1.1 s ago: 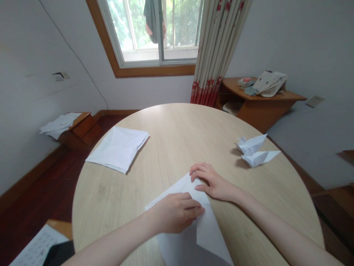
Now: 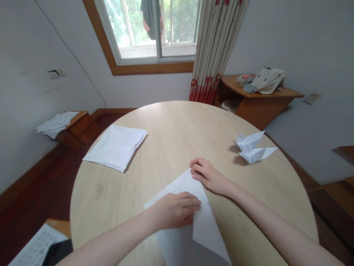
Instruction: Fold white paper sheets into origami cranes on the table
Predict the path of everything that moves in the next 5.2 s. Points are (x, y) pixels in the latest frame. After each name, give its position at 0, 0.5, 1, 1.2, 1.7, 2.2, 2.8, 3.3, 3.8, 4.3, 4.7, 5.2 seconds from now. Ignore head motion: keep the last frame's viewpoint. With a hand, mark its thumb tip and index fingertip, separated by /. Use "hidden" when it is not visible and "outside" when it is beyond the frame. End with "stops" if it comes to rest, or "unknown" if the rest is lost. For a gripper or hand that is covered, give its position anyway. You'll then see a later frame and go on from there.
left hand: (193, 213)/(202, 209) (193, 212)/(202, 210) (192, 206)/(203, 208) (194, 207)/(204, 206) (195, 208)/(205, 206) (195, 209)/(205, 207) (194, 209)/(205, 206) (194, 210)/(205, 206) (194, 210)/(205, 206) (193, 208)/(205, 207) (195, 204)/(198, 201) (194, 203)/(195, 201)
right hand: (193, 175)/(194, 177) (193, 174)/(194, 177) (193, 175)/(189, 172) (193, 174)/(188, 167) (200, 183)/(208, 191) (197, 172)/(204, 180) (196, 165)/(200, 172) (194, 168)/(196, 173) (194, 168)/(198, 173) (197, 174)/(202, 181) (204, 186)/(215, 193) (210, 196)/(221, 196)

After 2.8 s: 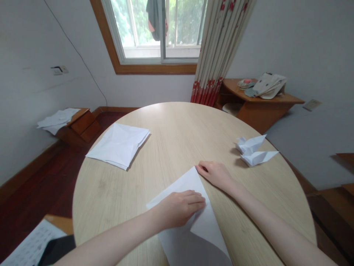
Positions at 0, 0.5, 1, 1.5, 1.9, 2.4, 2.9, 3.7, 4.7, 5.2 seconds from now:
partly folded white paper sheet: (186, 218) (186, 218) (187, 219) (187, 217) (186, 217) (185, 218) (185, 218) (185, 216) (192, 218) (194, 218)
left hand: (195, 209)/(206, 206) (195, 210)/(206, 206) (195, 210)/(206, 207) (194, 208)/(206, 207) (197, 204)/(200, 201) (195, 203)/(196, 201) (195, 203)/(196, 202) (196, 201)/(193, 200) (186, 191)/(185, 195) (187, 193)/(184, 195)
right hand: (197, 166)/(201, 173) (196, 168)/(197, 173) (196, 168)/(199, 174) (198, 175)/(203, 181) (205, 186)/(216, 194) (211, 196)/(222, 197) (212, 199)/(222, 203) (207, 196)/(219, 198) (196, 179)/(196, 184) (201, 179)/(203, 183)

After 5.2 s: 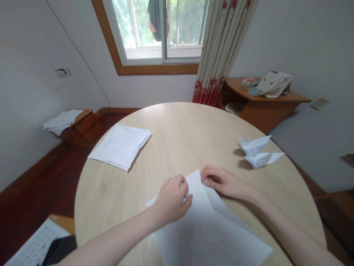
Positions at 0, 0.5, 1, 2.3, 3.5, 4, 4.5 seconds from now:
partly folded white paper sheet: (195, 221) (194, 221) (187, 214) (175, 182) (177, 169) (185, 176) (182, 173)
left hand: (188, 195)/(186, 198) (189, 194)/(185, 196) (199, 215)/(197, 214) (189, 193)/(191, 185) (181, 180)/(179, 165) (181, 186)/(188, 175) (173, 182)/(186, 177)
right hand: (203, 181)/(205, 185) (196, 183)/(200, 182) (196, 178)/(188, 172) (201, 176)/(189, 169) (197, 181)/(187, 178) (200, 173)/(190, 164) (197, 178)/(190, 165)

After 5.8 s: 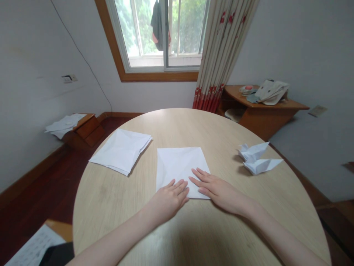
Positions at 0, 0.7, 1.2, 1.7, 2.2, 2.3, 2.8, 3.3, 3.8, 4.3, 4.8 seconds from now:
partly folded white paper sheet: (182, 171) (186, 167) (186, 166) (187, 168) (186, 169) (187, 170) (189, 174) (189, 174) (187, 177) (187, 178) (187, 180)
left hand: (188, 200)/(189, 190) (181, 191)/(182, 188) (184, 190)/(180, 193) (178, 186)/(175, 190) (181, 190)/(178, 192) (182, 191)/(178, 193) (184, 195)/(180, 197) (180, 197)/(175, 201) (185, 211)/(182, 206) (188, 217)/(189, 200) (193, 225)/(196, 198)
right hand: (197, 189)/(189, 177) (212, 187)/(192, 185) (204, 174)/(208, 183) (207, 166)/(218, 177) (207, 172)/(197, 160) (206, 177)/(191, 166) (192, 184)/(192, 185) (193, 184)/(192, 186) (197, 185)/(193, 188) stops

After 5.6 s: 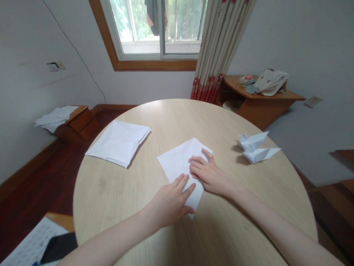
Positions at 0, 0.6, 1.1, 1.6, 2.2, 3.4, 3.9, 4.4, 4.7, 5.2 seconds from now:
partly folded white paper sheet: (186, 171) (185, 171) (182, 171) (176, 166) stops
left hand: (193, 212)/(195, 185) (190, 202)/(195, 186) (190, 199)/(193, 182) (186, 193)/(189, 179) (184, 191)/(191, 180) stops
right hand: (193, 173)/(192, 177) (194, 175)/(190, 178) (191, 173)/(187, 171) (196, 169)/(201, 174) (198, 172)/(205, 177) (199, 200)/(208, 206) (201, 207)/(209, 214) (195, 180)/(204, 189) (197, 172)/(204, 178) (197, 171)/(203, 176)

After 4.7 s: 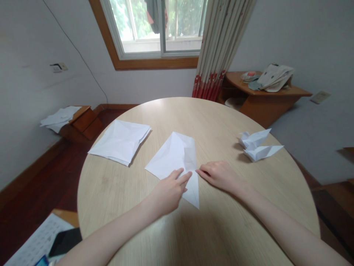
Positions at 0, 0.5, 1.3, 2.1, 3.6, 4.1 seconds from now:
left hand: (185, 189)/(190, 179) (186, 188)/(191, 179) (183, 187)/(189, 178) (181, 181)/(185, 177) (189, 186)/(181, 193) (188, 185)/(179, 198)
right hand: (198, 170)/(205, 176) (198, 169)/(203, 174) (193, 171)/(183, 164) (205, 167)/(193, 167) (201, 168)/(199, 172) (202, 166)/(202, 171)

